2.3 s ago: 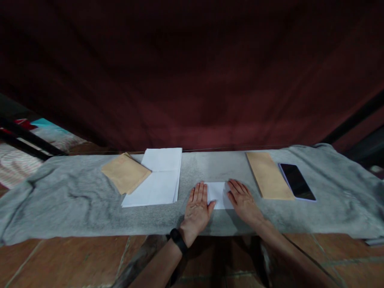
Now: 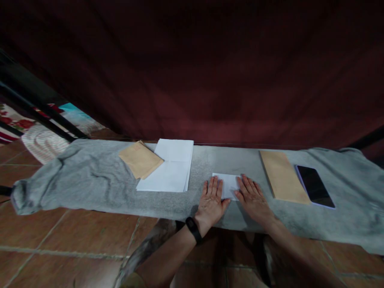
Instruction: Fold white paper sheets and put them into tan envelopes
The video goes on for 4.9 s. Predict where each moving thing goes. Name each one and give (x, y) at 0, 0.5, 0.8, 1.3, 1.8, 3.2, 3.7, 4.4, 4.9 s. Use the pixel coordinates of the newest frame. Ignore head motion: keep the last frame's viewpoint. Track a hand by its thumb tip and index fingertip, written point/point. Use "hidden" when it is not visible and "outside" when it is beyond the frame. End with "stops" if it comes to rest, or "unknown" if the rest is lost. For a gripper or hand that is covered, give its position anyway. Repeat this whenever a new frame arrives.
folded white paper: (228, 187) (228, 186) (228, 187) (228, 187) (228, 187) (232, 178) stops
tan envelope: (141, 159) (141, 159) (141, 159) (141, 159) (140, 160) (221, 195) (222, 192) (221, 189) (222, 188)
right hand: (239, 194)/(237, 180) (238, 193)/(239, 179) (236, 192)/(238, 178) (231, 196)/(230, 182) (231, 196)/(230, 182) (246, 198)/(235, 195) (246, 190)/(238, 186) (249, 184)/(243, 183) (245, 186)/(239, 189)

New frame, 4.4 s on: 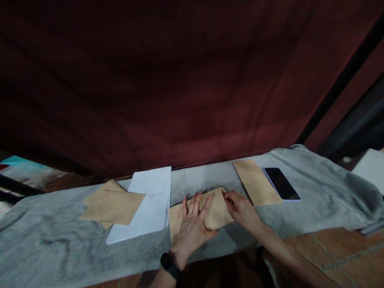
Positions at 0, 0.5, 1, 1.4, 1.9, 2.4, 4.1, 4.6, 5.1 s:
folded white paper: (211, 198) (211, 198) (211, 198) (214, 208) (224, 189) (221, 193) hidden hidden hidden
tan envelope: (201, 214) (202, 213) (194, 210) (183, 211) (182, 210) (182, 209) (201, 209) (202, 209) (210, 185)
left hand: (214, 232)/(210, 198) (215, 234)/(211, 199) (198, 222)/(197, 193) (184, 228)/(184, 195) (185, 230)/(184, 195) (186, 229)/(183, 194) (204, 229)/(204, 194) (204, 230)/(205, 196) (205, 204)/(202, 202)
right hand: (227, 200)/(222, 200) (223, 204)/(220, 208) (228, 195)/(224, 197) (224, 207)/(227, 202) (236, 186)/(240, 186) (233, 189)/(235, 187) (221, 204)/(221, 199) (222, 205)/(220, 203) (227, 198)/(226, 193)

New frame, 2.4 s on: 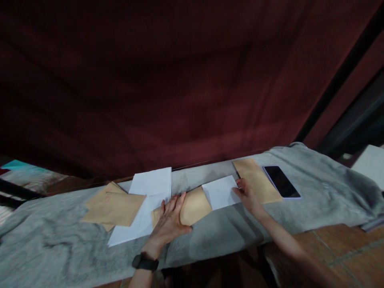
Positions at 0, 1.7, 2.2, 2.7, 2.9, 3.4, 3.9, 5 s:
tan envelope: (182, 210) (201, 209) (202, 209) (209, 185) (206, 190) (206, 193) (208, 200) (207, 200)
left hand: (187, 229)/(184, 194) (205, 229)/(204, 194) (206, 230)/(205, 196) (205, 203)/(202, 202) (220, 212)/(215, 206) (206, 219)/(206, 209) (199, 219)/(199, 212) (224, 234)/(220, 211)
right hand: (233, 188)/(235, 186) (222, 203)/(222, 198) (223, 204)/(221, 202) (227, 197)/(226, 192) (222, 202)/(221, 195) (230, 204)/(226, 197) (221, 219)/(212, 207) (209, 207)/(203, 194)

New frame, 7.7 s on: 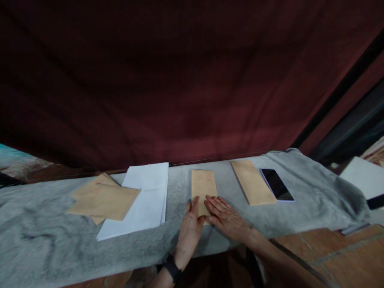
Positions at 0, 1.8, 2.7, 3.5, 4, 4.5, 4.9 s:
tan envelope: (205, 195) (208, 184) (207, 202) stops
left hand: (201, 217)/(198, 197) (215, 209)/(208, 195) (196, 216)/(195, 202) (231, 258)/(229, 225) (230, 258)/(228, 226) (229, 261)/(227, 228) (229, 263)/(228, 227)

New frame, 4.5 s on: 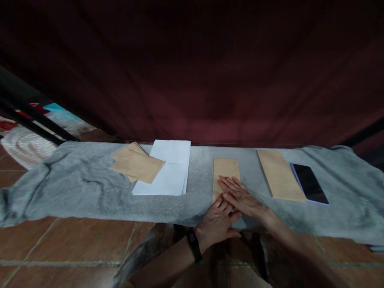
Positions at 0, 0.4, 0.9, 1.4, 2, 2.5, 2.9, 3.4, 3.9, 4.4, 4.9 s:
tan envelope: (227, 184) (227, 184) (227, 182) (228, 184) (228, 183) (229, 183) (229, 184) (228, 184) (230, 182) (279, 170) (277, 172)
left hand: (242, 238)/(244, 211) (243, 240)/(246, 211) (242, 241)/(249, 214) (240, 239)/(248, 215) (236, 219)/(241, 217) (226, 195)/(226, 179) (228, 196)/(227, 181) (228, 196)/(226, 182) (227, 193)/(227, 179) (223, 191)/(225, 179) (220, 190)/(221, 180)
right hand: (224, 197)/(218, 182) (226, 203)/(219, 187) (230, 189)/(225, 176) (233, 179)/(232, 165) (235, 201)/(231, 184) (235, 224)/(230, 204) (236, 232)/(228, 213) (243, 205)/(242, 198) (245, 196)/(242, 184) (298, 181)/(292, 174) (294, 188)/(285, 180)

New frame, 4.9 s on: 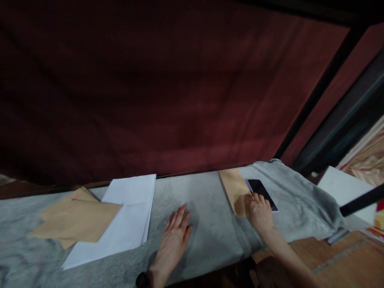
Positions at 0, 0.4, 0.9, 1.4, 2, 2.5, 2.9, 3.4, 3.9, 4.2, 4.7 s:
white paper sheet: (124, 214) (124, 215) (133, 217) (185, 215) (193, 213) (193, 214) (193, 213) (193, 213) (195, 218) (193, 218) (193, 212)
left hand: (188, 226)/(190, 213) (145, 227)/(140, 223) (157, 220)/(159, 221) (211, 230)/(211, 229) (199, 232)/(197, 213) (184, 232)/(180, 213) (180, 231)/(175, 214) (193, 233)/(196, 213) (188, 237)/(189, 218) (189, 207)/(191, 193) (187, 204)/(189, 191)
right hand: (253, 204)/(246, 198) (230, 206)/(224, 199) (216, 213)/(209, 207) (210, 214)/(207, 202) (201, 218)/(198, 205) (202, 228)/(205, 209) (210, 229)/(214, 209) (199, 229)/(198, 211) (210, 227)/(211, 212) (199, 201)/(198, 192) (193, 200)/(195, 189)

